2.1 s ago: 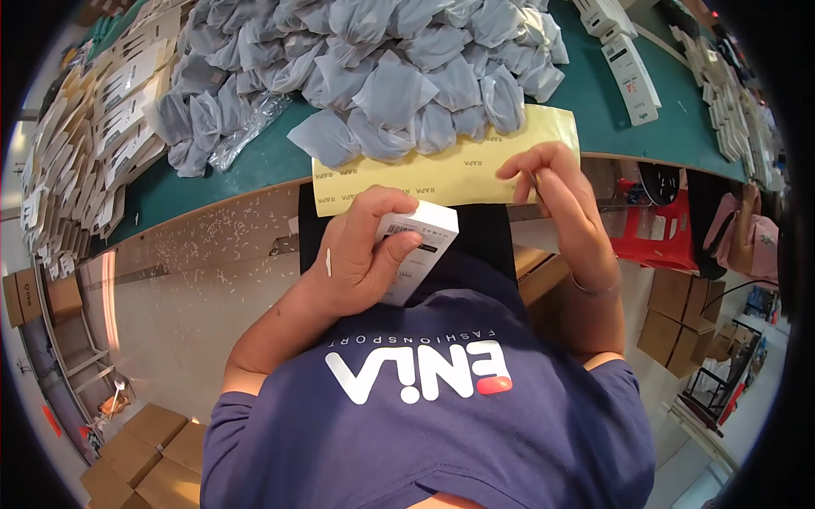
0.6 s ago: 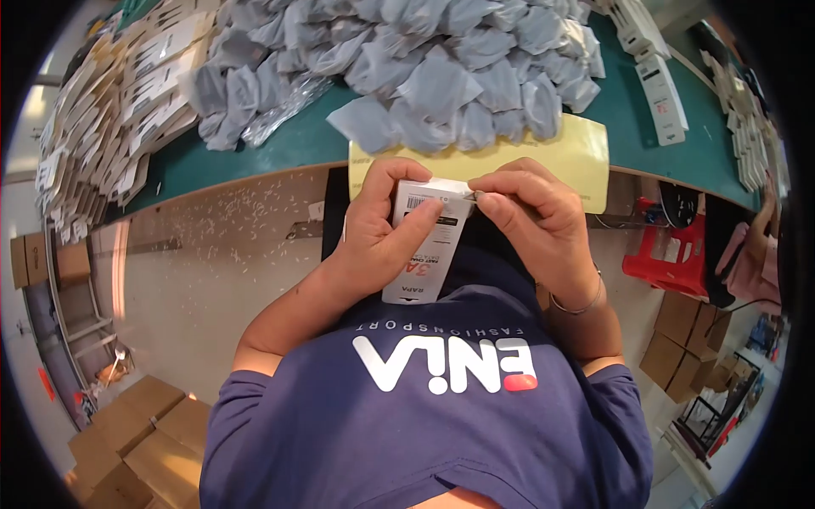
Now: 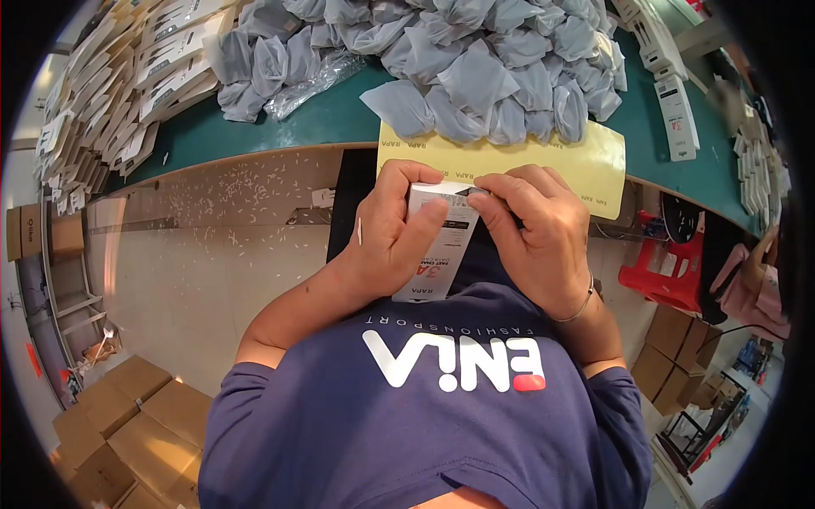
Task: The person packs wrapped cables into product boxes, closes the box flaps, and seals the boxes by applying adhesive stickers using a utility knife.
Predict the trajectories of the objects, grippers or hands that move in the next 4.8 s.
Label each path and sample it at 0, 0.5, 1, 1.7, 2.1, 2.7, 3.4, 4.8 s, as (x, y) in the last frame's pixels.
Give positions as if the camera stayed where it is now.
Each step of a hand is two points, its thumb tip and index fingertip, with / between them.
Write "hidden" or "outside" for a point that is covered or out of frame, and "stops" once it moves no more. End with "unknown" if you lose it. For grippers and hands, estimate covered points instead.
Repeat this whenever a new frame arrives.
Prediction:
white product box: (437, 242) (441, 253) (479, 231) (685, 191) (678, 190) (713, 178) (723, 183) (723, 183)
white product box: (676, 117) (676, 117) (676, 117) (676, 117) (675, 111) (706, 116) (713, 122) (713, 122)
white product box: hidden hidden hidden hidden hidden hidden (188, 29) (460, 197)
yellow utility knife: (474, 192) (475, 230) (566, 278) (701, 182) (692, 141) hidden hidden (648, 165)
left hand: (431, 207)/(433, 177) (440, 215)/(441, 167) (492, 190)/(495, 137) (541, 222)/(553, 205) (524, 224)/(540, 203) (475, 223)/(492, 193) (181, 21)/outside (394, 209)/(490, 195)
right hand: (480, 201)/(489, 189) (486, 225)/(465, 198) (555, 242)/(559, 216) (700, 188)/(702, 192) (693, 151)/(696, 153) (720, 149)/(724, 149) (660, 118)/(648, 104) (577, 145)/(599, 92)

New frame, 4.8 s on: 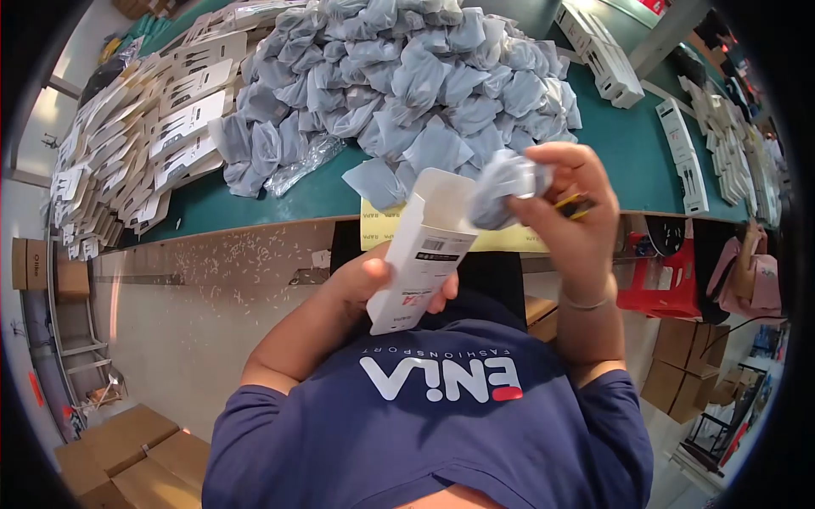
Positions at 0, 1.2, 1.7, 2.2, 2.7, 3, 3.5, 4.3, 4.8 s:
white product box: (422, 258) (424, 278) (425, 289) (421, 288) (424, 295) (431, 295) (511, 254) (477, 258) (407, 290)
yellow utility knife: (572, 206) (475, 273) (495, 239) (471, 236) (488, 263) (494, 289) (573, 181) (529, 204) (435, 241)
clear seal sticker: hidden hidden hidden hidden hidden hidden (530, 179) (514, 209) (422, 249)
left hand: (365, 274)/(452, 252) (426, 280)/(414, 242) (430, 282)/(420, 253) (427, 283)/(415, 240) (424, 281)/(426, 242) (427, 280)/(433, 254) (501, 260)/(508, 244) (475, 246)/(477, 224) (394, 261)/(396, 235)
right hand: (507, 204)/(519, 155) (436, 272)/(444, 259) (450, 270)/(449, 253) (433, 261)/(435, 251) (447, 276)/(438, 264) (465, 297)/(459, 269) (563, 171)/(571, 177) (526, 210)/(534, 214) (440, 250)/(440, 241)

